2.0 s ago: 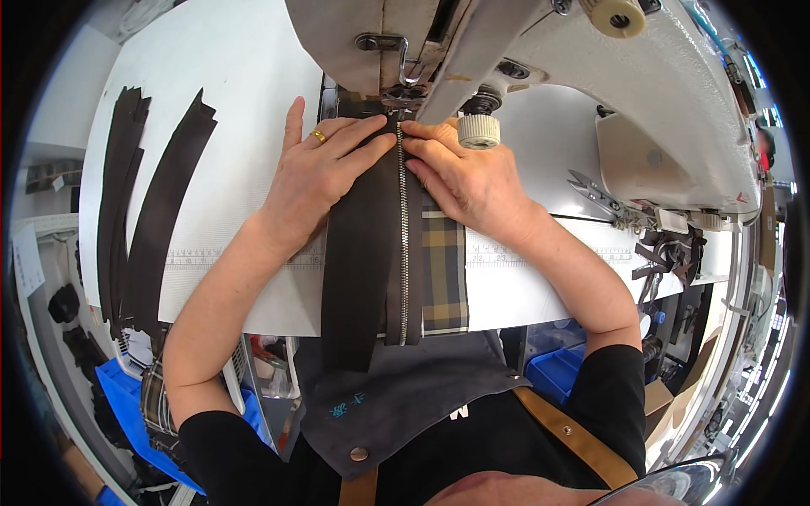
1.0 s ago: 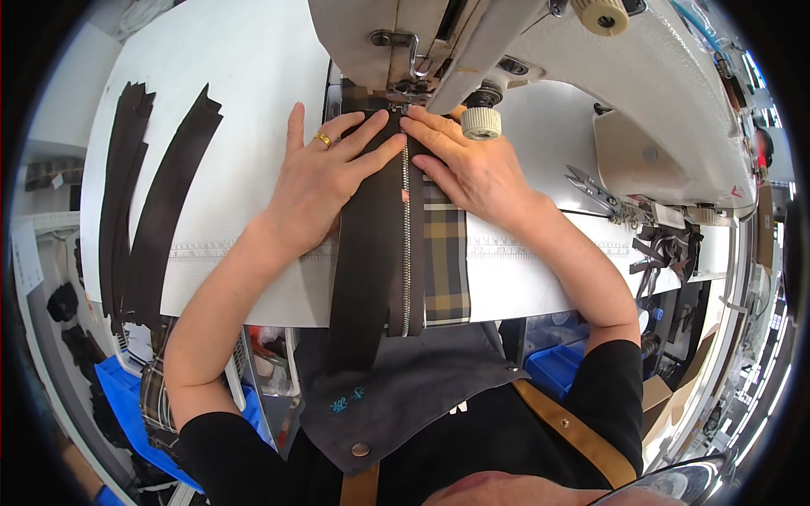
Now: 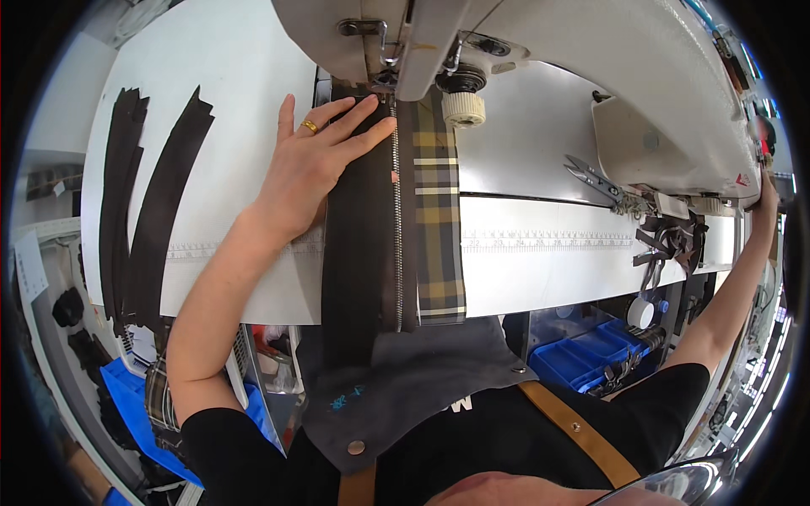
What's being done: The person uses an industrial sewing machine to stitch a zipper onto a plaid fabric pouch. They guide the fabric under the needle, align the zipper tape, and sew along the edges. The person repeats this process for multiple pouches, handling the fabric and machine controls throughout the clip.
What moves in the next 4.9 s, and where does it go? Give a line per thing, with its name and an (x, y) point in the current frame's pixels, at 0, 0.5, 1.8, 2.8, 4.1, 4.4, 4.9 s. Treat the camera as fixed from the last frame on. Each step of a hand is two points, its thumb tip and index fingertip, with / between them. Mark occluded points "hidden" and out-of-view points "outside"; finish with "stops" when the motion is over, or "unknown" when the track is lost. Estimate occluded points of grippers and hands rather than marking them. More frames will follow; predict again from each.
left hand: (363, 167)/(390, 122) (363, 170)/(385, 121) (375, 172)/(388, 123) (373, 174)/(388, 122) (368, 171)/(386, 125) (359, 154)/(386, 119) (352, 287)/(369, 259)
right hand: (764, 167)/(759, 165) (761, 181)/(752, 170) (433, 110)/(451, 106) (450, 115)/(460, 113) (435, 137)/(407, 118) (438, 125)/(430, 117) (434, 325)/(413, 312)

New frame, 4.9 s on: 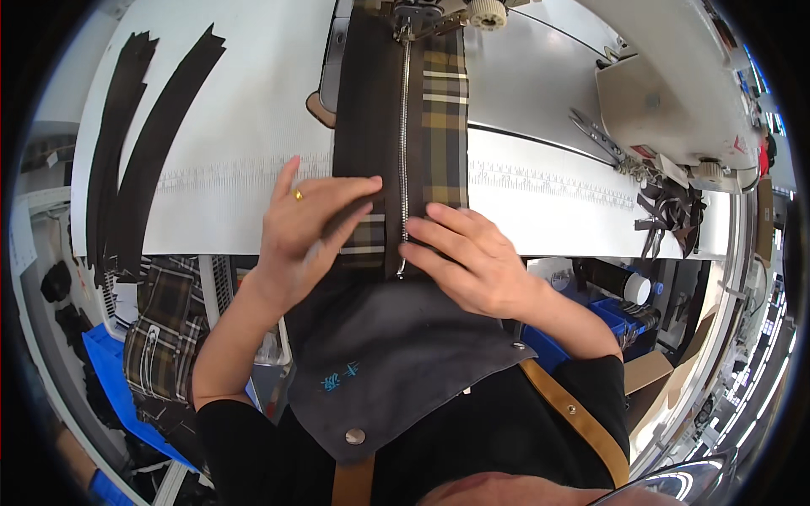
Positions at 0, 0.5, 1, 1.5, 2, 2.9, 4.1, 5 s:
plaid fabric pouch panel with zipper and dark strip: (401, 137) (403, 145) (405, 145) (405, 146) (407, 148) (404, 140) (404, 133) (401, 100)
left hand: (351, 217)/(372, 185) (365, 223)/(374, 193) (380, 241)/(380, 211) (371, 244)/(380, 214) (344, 238)/(378, 209) (346, 235)/(375, 218) (374, 108)/(386, 70) (381, 108)/(392, 63)
right hand: (436, 265)/(415, 245) (435, 272)/(411, 250) (410, 269)/(399, 243) (429, 270)/(411, 248) (436, 284)/(412, 261) (423, 251)/(402, 216) (419, 255)/(402, 216) (417, 172)/(399, 133)

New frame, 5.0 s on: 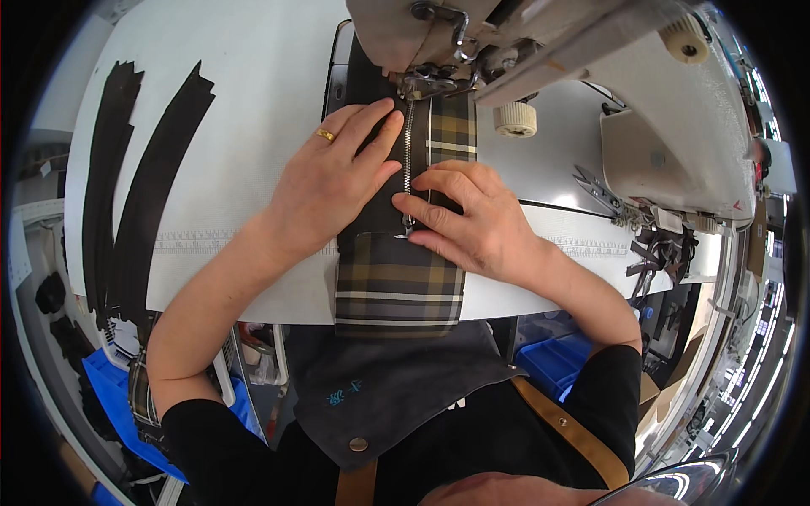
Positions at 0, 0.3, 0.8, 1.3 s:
plaid fabric pouch panel with zipper and dark strip: (405, 162) (403, 143) (403, 129) (405, 127)
left hand: (383, 166)/(396, 119) (382, 161)/(397, 118) (372, 152)/(397, 130) (379, 126)/(399, 111)
right hand: (420, 237)/(403, 202) (419, 199)/(402, 162) (435, 176)/(407, 146) (455, 153)/(443, 127)

